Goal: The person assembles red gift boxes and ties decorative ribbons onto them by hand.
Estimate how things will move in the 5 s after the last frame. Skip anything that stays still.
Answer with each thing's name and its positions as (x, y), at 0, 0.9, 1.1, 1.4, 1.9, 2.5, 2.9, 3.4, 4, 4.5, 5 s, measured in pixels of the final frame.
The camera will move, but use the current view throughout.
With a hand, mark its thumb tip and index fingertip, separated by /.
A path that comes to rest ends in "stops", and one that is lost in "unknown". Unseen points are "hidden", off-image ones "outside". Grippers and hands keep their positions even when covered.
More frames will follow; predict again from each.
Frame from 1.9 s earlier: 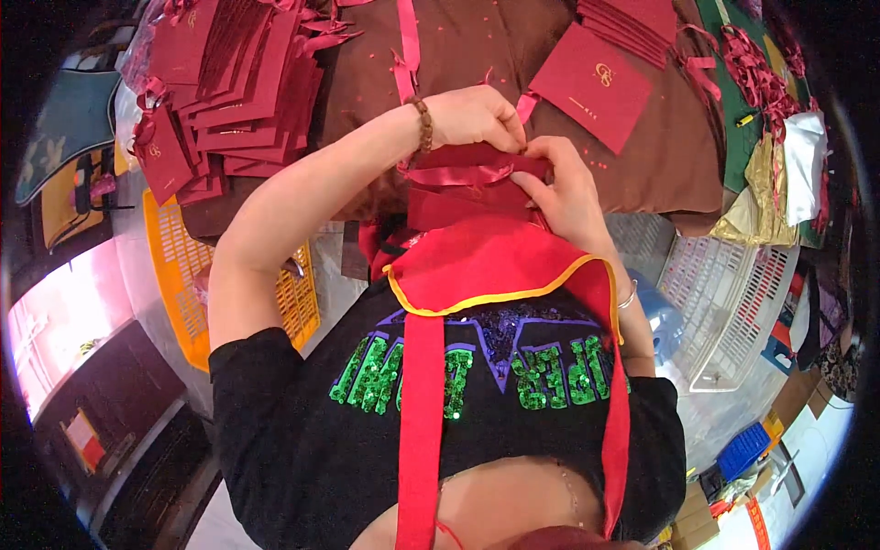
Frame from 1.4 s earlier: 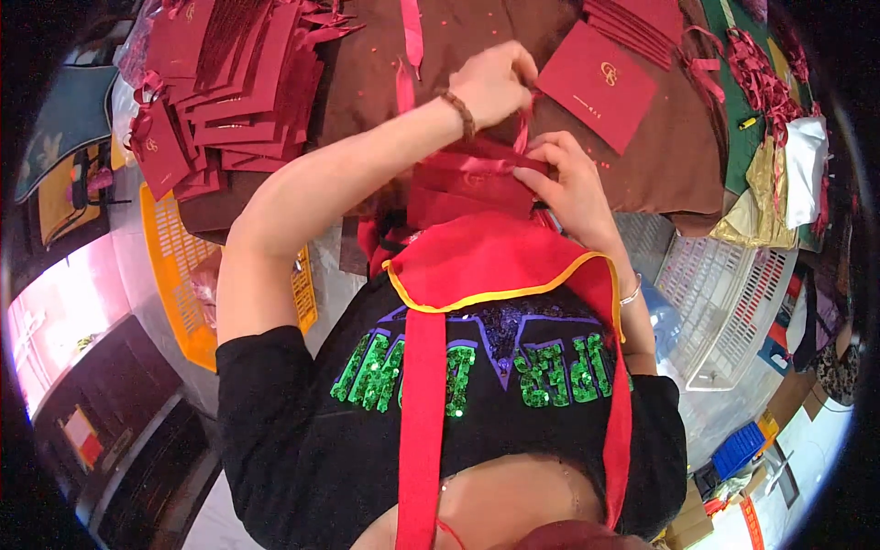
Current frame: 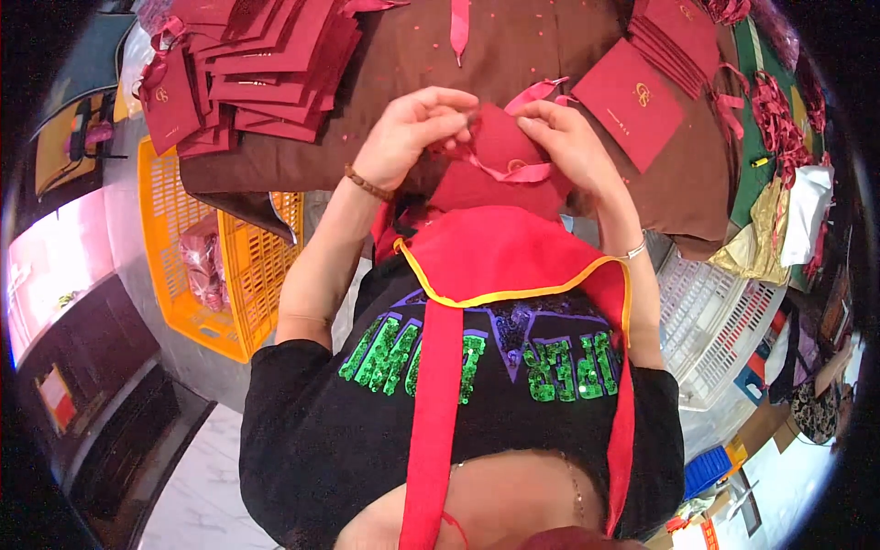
red paper gift bag with gold logo: (500, 165) (513, 176) (513, 179) (516, 184) (515, 181) (512, 183) (513, 185) (512, 184) (508, 184) (520, 188) (507, 176)
pink satin ribbon: (506, 173) (519, 171) (522, 172) (525, 173) (522, 168) (522, 173) (524, 173) (523, 172) (520, 173) (527, 170) (518, 168)
left hand: (460, 117)/(473, 104) (490, 132)/(488, 131) (492, 130)/(488, 130) (501, 130)/(494, 130) (494, 131)/(488, 130) (502, 130)/(492, 130) (500, 134)/(489, 132) (498, 134)/(488, 133) (493, 132)/(483, 130) (500, 132)/(494, 133) (482, 130)/(482, 124)
right hand: (523, 122)/(516, 116) (519, 127)/(506, 119) (523, 129)/(508, 123) (524, 128)/(507, 122) (522, 134)/(506, 123) (524, 138)/(510, 125) (522, 142)/(510, 127) (520, 143)/(508, 126) (517, 146)/(506, 127) (519, 144)/(509, 123) (532, 134)/(515, 121)

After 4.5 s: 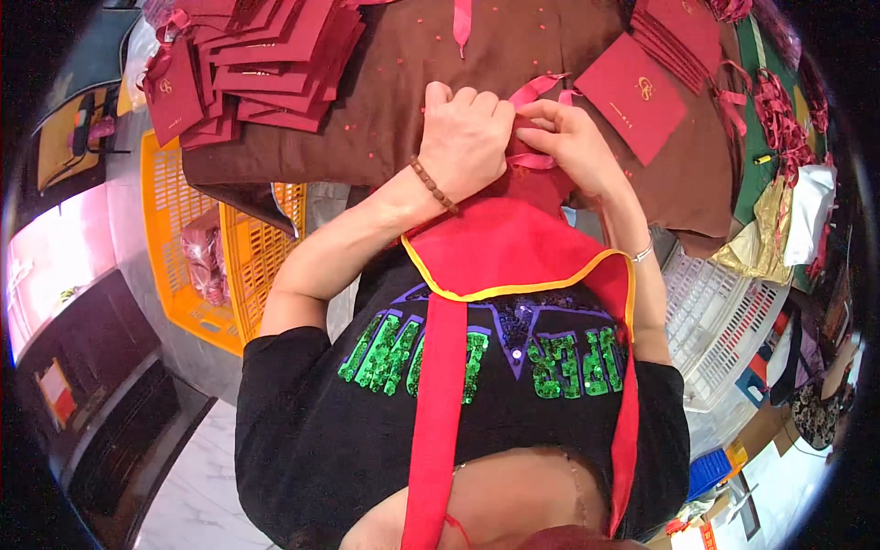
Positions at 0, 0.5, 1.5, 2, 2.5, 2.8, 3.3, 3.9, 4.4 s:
red paper gift bag with gold logo: (523, 179) (509, 167) (513, 176) (527, 185) (528, 189) (527, 195) (510, 181) (498, 183) (516, 180)
pink satin ribbon: (529, 161) (520, 159) (524, 170) (522, 171) (527, 178) (537, 188) (524, 188) (497, 201) (509, 199)
left hand: (503, 123)/(496, 123) (485, 121)/(484, 115) (497, 127)/(498, 124) (492, 142)/(492, 139) (493, 149)/(498, 138) (505, 155)/(510, 144) (522, 119)/(508, 116) (517, 114)/(508, 115) (526, 89)/(534, 96)
right hand: (521, 135)/(512, 115) (534, 125)/(517, 113) (526, 130)/(509, 116) (518, 136)/(505, 129) (512, 139)/(499, 138) (527, 148)/(508, 139) (535, 151)/(535, 137) (523, 162)/(522, 148) (553, 184)/(570, 144)

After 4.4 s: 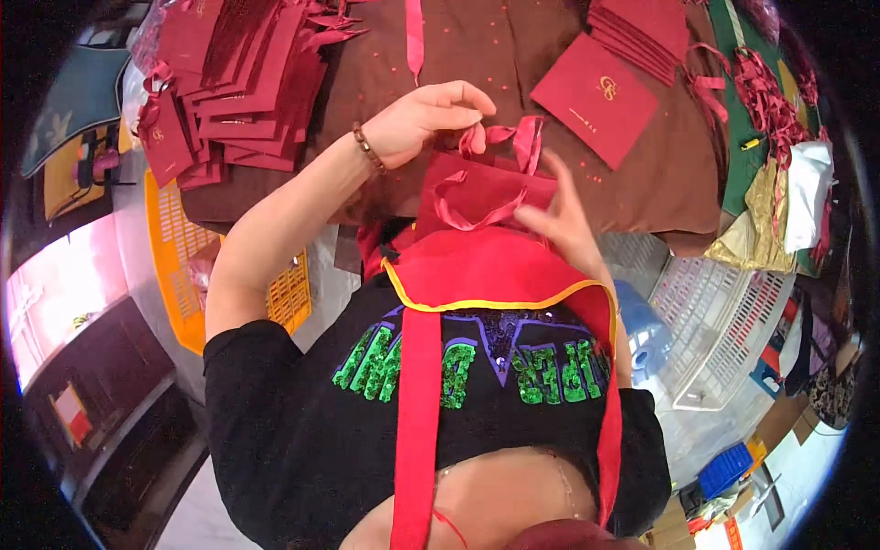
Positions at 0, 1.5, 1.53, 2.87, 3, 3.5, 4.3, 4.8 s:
red paper gift bag with gold logo: (484, 201) (479, 148) (480, 143) hidden hidden hidden hidden hidden
red paper gift bag with gold logo: (595, 100) (595, 100) (595, 100) (580, 95) (591, 97) (553, 124) (516, 160) (490, 168)
pink satin ribbon: (470, 223) (515, 118) (519, 115) hidden hidden hidden hidden hidden
left hand: (477, 112)/(488, 117) (448, 126)/(459, 82) (452, 128)/(463, 84) (463, 33)/(459, 13) (535, 80)/(532, 56) (500, 116)/(512, 100) (385, 89)/(416, 75) (488, 94)/(495, 85)
right hand: (520, 201)/(537, 158) (540, 116)/(538, 108) (541, 113)/(537, 107) (644, 125)/(648, 111) (634, 120)/(648, 104) (597, 108)/(603, 99) (544, 129)/(559, 121) (527, 126)/(528, 126)

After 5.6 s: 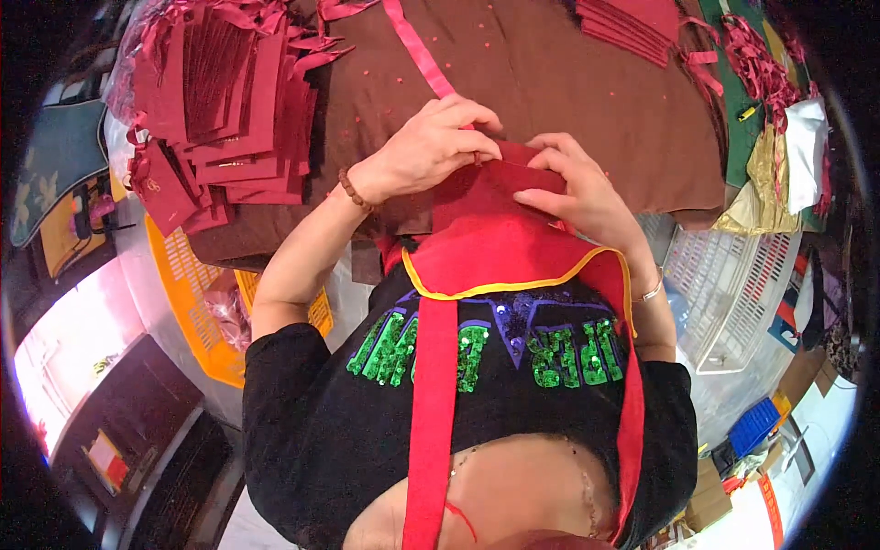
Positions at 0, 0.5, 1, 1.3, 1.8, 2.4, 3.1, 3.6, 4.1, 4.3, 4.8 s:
red paper gift bag with gold logo: (495, 190) (491, 180) (501, 177) (505, 181) (508, 180) (501, 178) (496, 182) (506, 183) (513, 187) stops
pink satin ribbon: (418, 49) (396, 26) (403, 93) (402, 103) (399, 104) (389, 108) (392, 109) (394, 111) stops
left hand: (477, 157)/(496, 153) (443, 57)/(448, 41) (509, 148)/(513, 136) (513, 148)/(510, 142) (513, 144)/(506, 141) (504, 138)/(498, 130) (502, 138)/(499, 132) (511, 147)/(500, 145) (521, 152)/(512, 144) (520, 152)/(510, 146) (524, 159)/(515, 153)
right hand: (534, 190)/(532, 165) (539, 154)/(533, 157) (538, 156)/(523, 150) (533, 158)/(520, 148) (530, 157)/(520, 150) (531, 158)/(522, 155) (523, 152)/(510, 147) (528, 154)/(518, 150) (534, 162)/(529, 161) (534, 164)/(529, 160) (537, 169)/(529, 160)

